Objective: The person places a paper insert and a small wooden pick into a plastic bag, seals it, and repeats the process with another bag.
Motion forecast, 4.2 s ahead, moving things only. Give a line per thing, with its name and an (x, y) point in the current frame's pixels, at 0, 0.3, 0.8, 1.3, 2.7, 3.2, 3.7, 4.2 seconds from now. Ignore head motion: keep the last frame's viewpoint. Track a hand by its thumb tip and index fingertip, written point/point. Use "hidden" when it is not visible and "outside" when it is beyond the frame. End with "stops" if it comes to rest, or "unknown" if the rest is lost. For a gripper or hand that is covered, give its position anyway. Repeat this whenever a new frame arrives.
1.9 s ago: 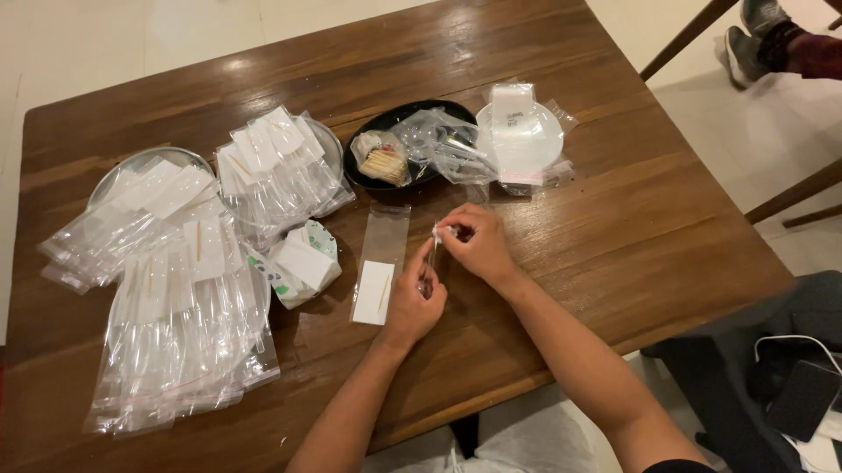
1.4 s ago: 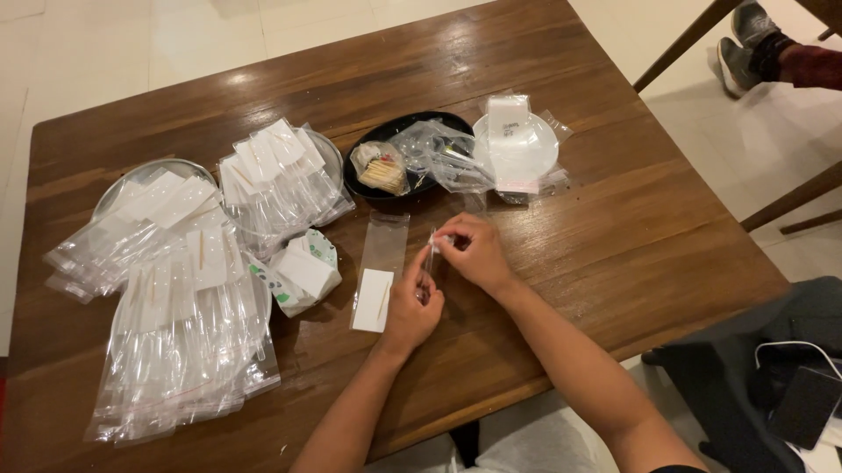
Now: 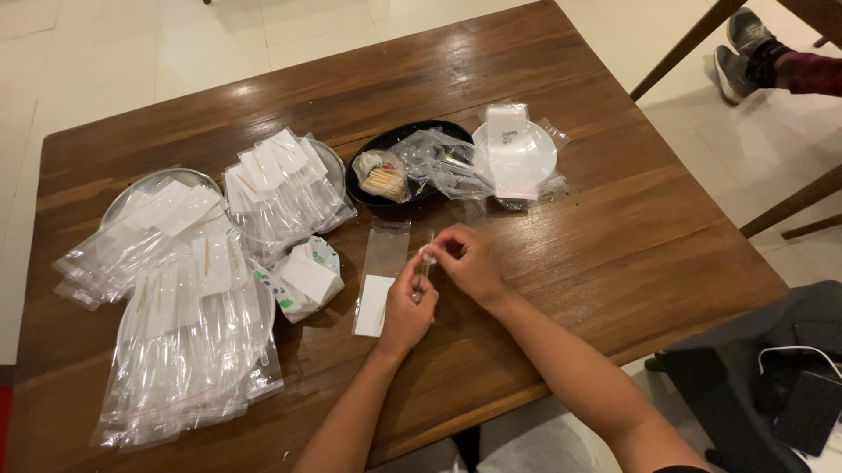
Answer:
crumpled white tissue wad: (428, 252) (413, 271) (417, 264) (428, 251) (427, 249) (429, 249) (419, 266) (424, 257)
right hand: (425, 252)/(432, 251) (410, 266)/(418, 263) (415, 258)/(423, 258) (423, 248)/(433, 249) (423, 254)/(426, 249) (427, 250)/(430, 246) (413, 267)/(417, 259) (418, 263)/(421, 250)

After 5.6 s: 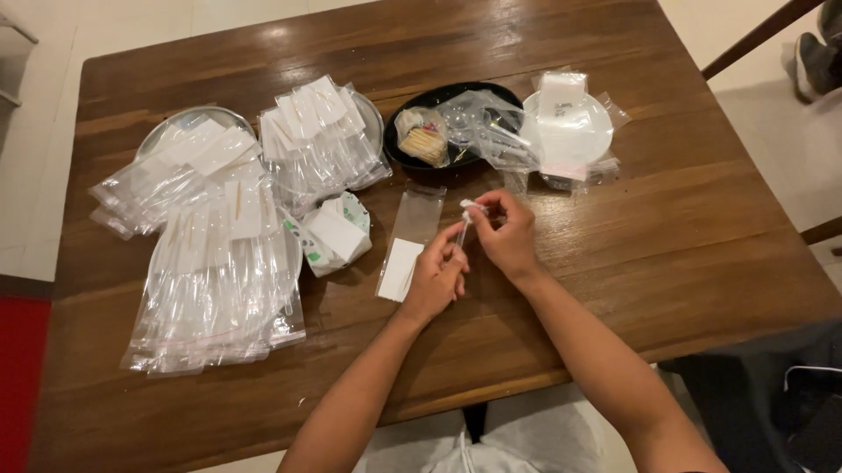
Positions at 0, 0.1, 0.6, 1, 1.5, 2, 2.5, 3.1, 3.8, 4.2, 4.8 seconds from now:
clear plastic spoon: (459, 240) (464, 232) (427, 212) (412, 242) (434, 231) (456, 244) (490, 216) (477, 209) (530, 186) (527, 186) (504, 212)
crumpled white tissue wad: (470, 209) (482, 198) (490, 198) (501, 200) (526, 196) (498, 212) stops
clear bag with napkin and toothpick: (409, 243) (409, 243) (409, 243) (409, 243) (409, 243) (409, 243) (409, 243) (416, 247) (441, 250) (448, 260) (449, 269)
left hand: (458, 256)/(462, 222) (458, 255)/(462, 221) (380, 227)/(432, 200) (431, 230)/(447, 238) (435, 238)/(442, 265) (453, 242)/(467, 267) (442, 234)/(443, 232) (428, 250)/(399, 228) (446, 241)/(450, 238) (459, 255)/(457, 253) (461, 262)/(461, 258)
right hand: (469, 206)/(477, 199) (480, 198)/(488, 194) (489, 195)/(498, 190) (503, 194)/(512, 193) (526, 194)/(528, 187) (458, 247)/(451, 245) (495, 206)/(494, 210) (481, 216)/(484, 204) (542, 174)/(530, 179) (549, 170)/(536, 177) (521, 183)/(515, 192)

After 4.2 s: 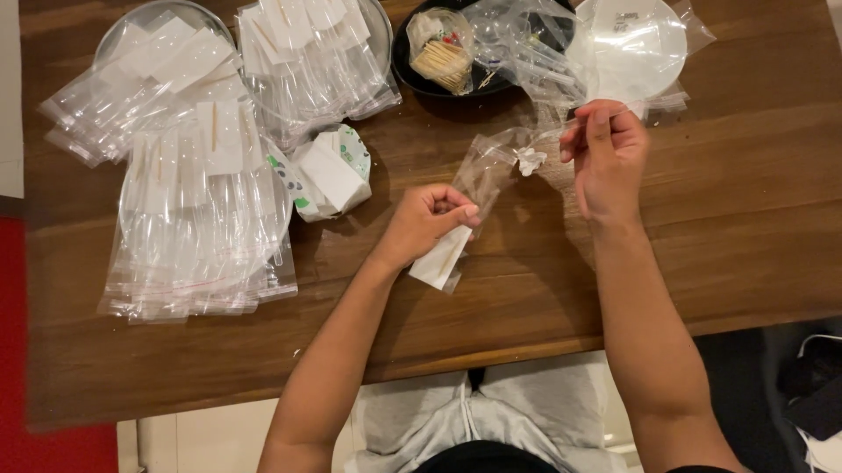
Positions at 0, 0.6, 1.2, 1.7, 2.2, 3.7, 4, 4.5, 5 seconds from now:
clear plastic spoon: (568, 127) (534, 158) (499, 186) (497, 197) (478, 218) hidden hidden hidden hidden
clear bag with napkin and toothpick: (463, 214) (463, 224) (469, 246) (463, 247) (458, 247) (91, 1) (130, 78) (149, 72) (140, 80)
left hand: (476, 210)/(474, 206) (478, 218)/(478, 212) (465, 195)/(479, 219) (465, 193)/(501, 219) (463, 189)/(497, 220) outside (33, 101)/(2, 101) (147, 74)/(106, 46) outside
right hand: (601, 108)/(582, 116) (560, 123)/(551, 135) (508, 162)/(520, 141) (518, 143)/(531, 133) (483, 173)/(494, 169) (485, 178)/(485, 180) (484, 180)/(484, 182) (485, 180)/(488, 186) (480, 188)/(484, 191)

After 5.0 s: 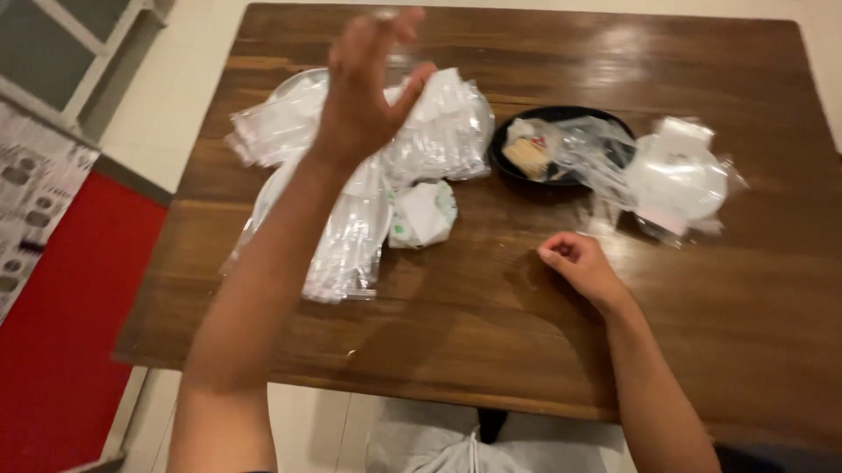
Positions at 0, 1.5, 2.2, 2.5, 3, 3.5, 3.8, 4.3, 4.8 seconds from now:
empty clear plastic bag: hidden (725, 178) (706, 196) (718, 205) (725, 202) (765, 179) (688, 266) (539, 286) (541, 277)
left hand: (426, 71)/(415, 26) (524, 240)/(523, 251) (520, 240)/(516, 255) (521, 241)/(521, 253) (521, 241)/(518, 253) (521, 241)/(517, 258) (516, 244)/(522, 250) (510, 250)/(527, 259) (511, 238)/(519, 253)
right hand: (541, 252)/(544, 256) (698, 208)/(737, 197) (698, 211)/(739, 211) (697, 222)/(728, 216) (732, 203)/(775, 218) (793, 179)/(810, 183) (724, 238)/(724, 225) (550, 276)/(550, 248) (553, 285)/(560, 244)

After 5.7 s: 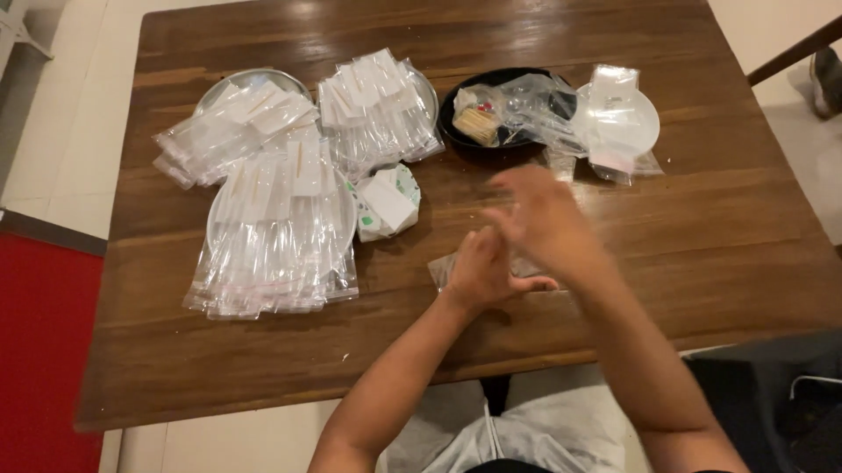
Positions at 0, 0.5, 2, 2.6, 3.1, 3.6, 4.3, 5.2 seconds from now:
empty clear plastic bag: (484, 269) (465, 254) (481, 261) (479, 270) (478, 273) (478, 276) (477, 286) (482, 287)
folded white paper napkin: (388, 201) (387, 203) (535, 207) (539, 206) (539, 218) (540, 217) (534, 227) (528, 223)
left hand: (551, 286)/(520, 213) (527, 244)/(500, 221) (490, 229)/(491, 233) (500, 245)/(497, 246) (502, 249)/(499, 250) (501, 247)/(498, 249) (504, 259)/(502, 260) (508, 261)/(505, 267)
right hand: (485, 221)/(493, 191) (394, 214)/(409, 206) (531, 213)/(535, 204) (533, 211)/(533, 199) (538, 221)/(535, 212) (536, 221)/(534, 211) (531, 231)/(528, 222) (524, 244)/(525, 216)

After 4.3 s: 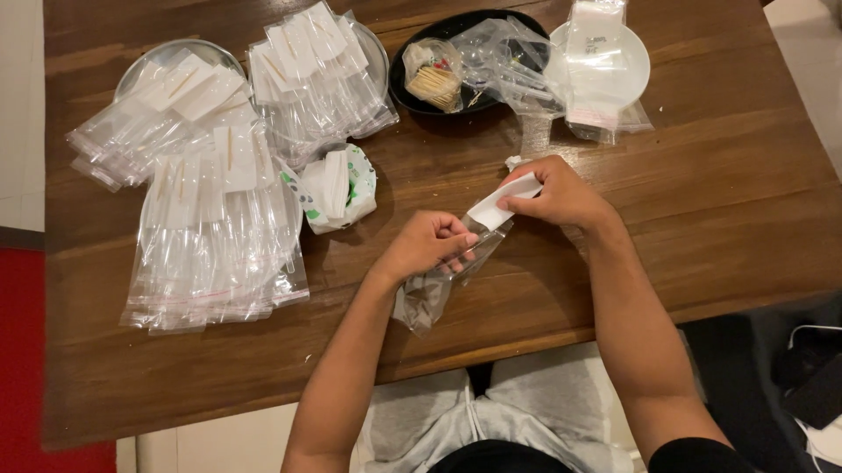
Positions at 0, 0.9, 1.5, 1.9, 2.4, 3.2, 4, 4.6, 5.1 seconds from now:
folded white paper napkin: (504, 201) (497, 198) (494, 194) (489, 187) (485, 185) (492, 185) (496, 186) (499, 193) (489, 191)
left hand: (472, 240)/(471, 241) (476, 242)/(475, 248) (476, 240)/(477, 240) (475, 235)/(478, 231) (475, 234)/(478, 226) (477, 238)/(477, 215) (474, 235)/(476, 205) stops
right hand: (501, 206)/(497, 196) (492, 222)/(494, 189) (490, 210)/(494, 187) (484, 199)/(492, 189) (480, 203)/(487, 184) (487, 203)/(495, 187) (495, 199)/(502, 193) (488, 212)/(493, 202) (481, 206)/(484, 195)

